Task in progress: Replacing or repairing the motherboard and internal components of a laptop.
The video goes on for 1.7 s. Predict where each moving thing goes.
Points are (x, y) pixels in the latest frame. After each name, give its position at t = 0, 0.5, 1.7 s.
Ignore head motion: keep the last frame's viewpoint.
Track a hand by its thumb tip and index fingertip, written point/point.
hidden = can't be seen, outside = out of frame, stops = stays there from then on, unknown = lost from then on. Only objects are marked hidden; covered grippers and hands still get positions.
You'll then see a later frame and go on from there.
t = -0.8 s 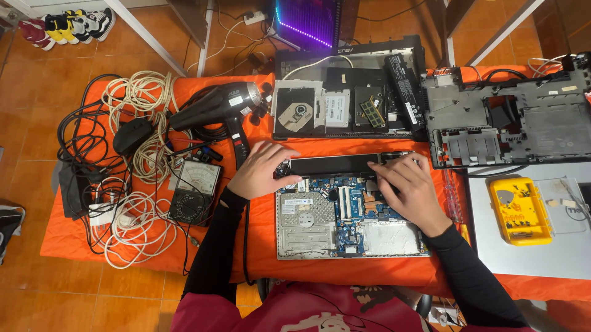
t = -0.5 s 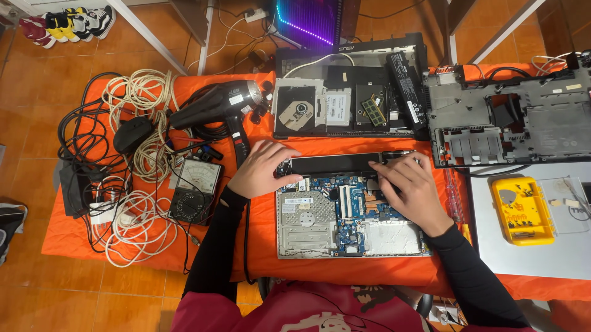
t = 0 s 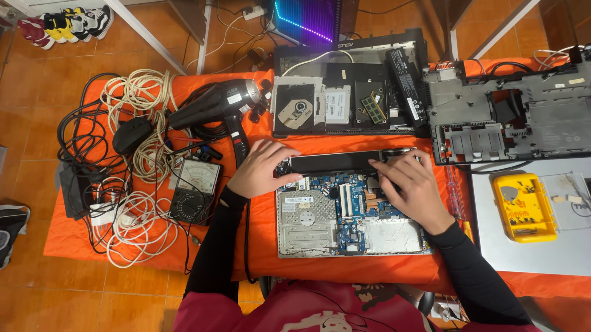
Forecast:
left hand: (300, 180)/(297, 154) (300, 180)/(297, 154) (304, 196)/(297, 181)
right hand: (382, 176)/(374, 161) (384, 175)/(379, 167) (387, 170)/(388, 166)

